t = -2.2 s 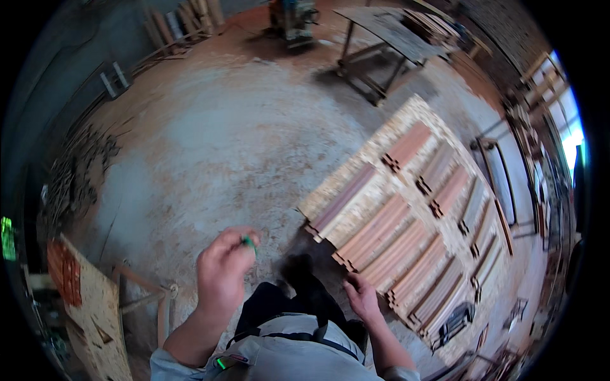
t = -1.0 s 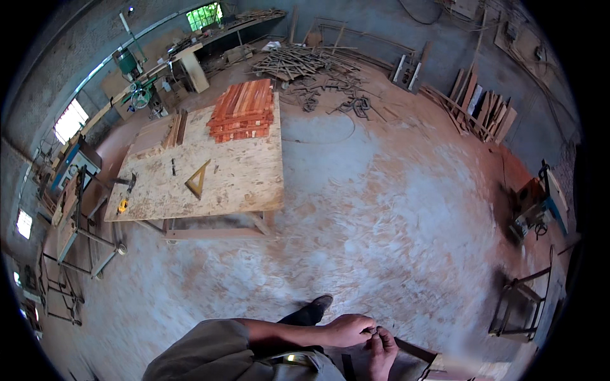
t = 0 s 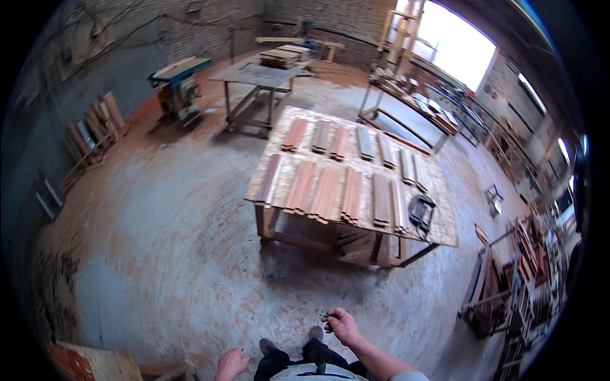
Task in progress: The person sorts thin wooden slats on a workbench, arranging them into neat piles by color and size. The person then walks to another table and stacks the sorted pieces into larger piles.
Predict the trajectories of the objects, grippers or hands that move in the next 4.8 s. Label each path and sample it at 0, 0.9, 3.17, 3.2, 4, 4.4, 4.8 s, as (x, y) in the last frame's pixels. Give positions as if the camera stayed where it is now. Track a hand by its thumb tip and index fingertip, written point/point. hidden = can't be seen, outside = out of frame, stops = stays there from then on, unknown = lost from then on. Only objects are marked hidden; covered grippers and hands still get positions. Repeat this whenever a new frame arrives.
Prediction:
small green pen-like tool: (324, 315) (449, 333) (507, 202) (508, 201) (520, 208) (535, 206) (547, 205)
left hand: (249, 359)/(241, 350) (390, 332)/(384, 325) (479, 201)/(472, 200) (479, 202)/(472, 202) (491, 174)/(488, 174) (503, 184)/(499, 182) (511, 191)/(507, 190)
right hand: (327, 317)/(327, 315) (450, 335)/(448, 333) (508, 203)/(507, 204) (509, 201)/(508, 202) (520, 208)/(519, 209) (534, 207)/(534, 207) (546, 205)/(546, 206)

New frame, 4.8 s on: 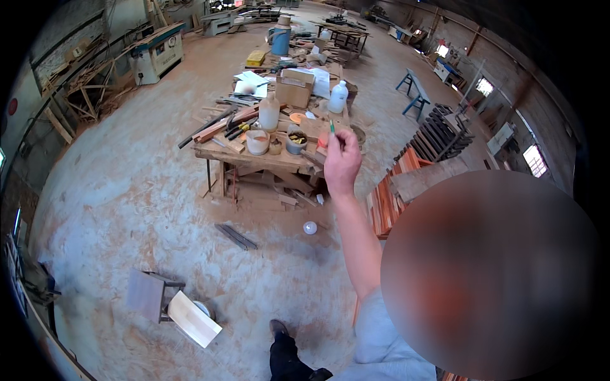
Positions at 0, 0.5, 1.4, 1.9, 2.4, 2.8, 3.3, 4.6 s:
right hand: (329, 136)/(332, 132) (283, 238)/(284, 238) unknown

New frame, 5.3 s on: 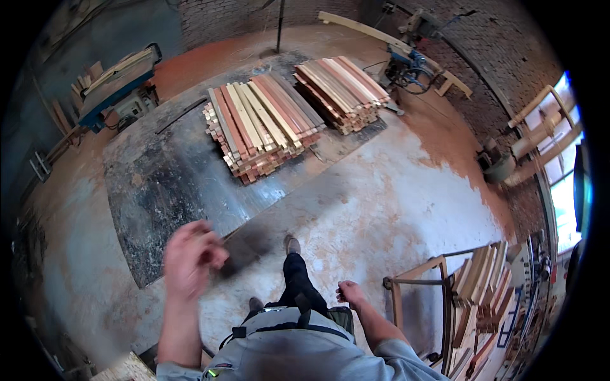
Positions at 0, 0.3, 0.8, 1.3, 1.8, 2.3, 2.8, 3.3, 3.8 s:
pair of reddish wooden slats: (229, 121) (229, 121) (229, 121) (227, 113) (228, 120) (177, 163) (158, 204) (161, 190) (162, 200)
left hand: (201, 236)/(205, 227) (234, 180)/(239, 183) (238, 170)/(243, 173) (252, 148)/(233, 143) (243, 155)/(232, 157) (196, 197)/(193, 195) (176, 239)/(163, 236) (182, 214)/(165, 205) (263, 163)/(254, 155)
right hand: (338, 282)/(337, 287) (339, 240)/(339, 245) (320, 199)/(318, 203) (324, 199)/(323, 205) (309, 156)/(305, 159) (301, 146)/(299, 151) (298, 147)/(296, 152) stops

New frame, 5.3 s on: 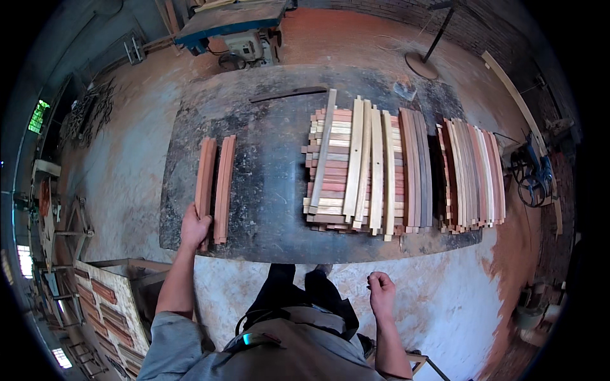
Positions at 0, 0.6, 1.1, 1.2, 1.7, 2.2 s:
pair of reddish wooden slats: (224, 189) (228, 183) (200, 180) (199, 181) (202, 196) (202, 196)
bunch of reddish wooden slats: (204, 189) (216, 184) (190, 181) (188, 181) (190, 196) (190, 196)
left hand: (208, 216)/(200, 202) (229, 203)/(210, 186) (204, 204)/(188, 191) (200, 205)/(184, 192) (340, 208)/(339, 191) (343, 214)/(334, 205)
right hand: (372, 276)/(370, 277) (355, 272)/(356, 272) (354, 220)/(369, 209) (352, 215)/(367, 205) (355, 215)/(363, 209) (357, 229)/(365, 220)

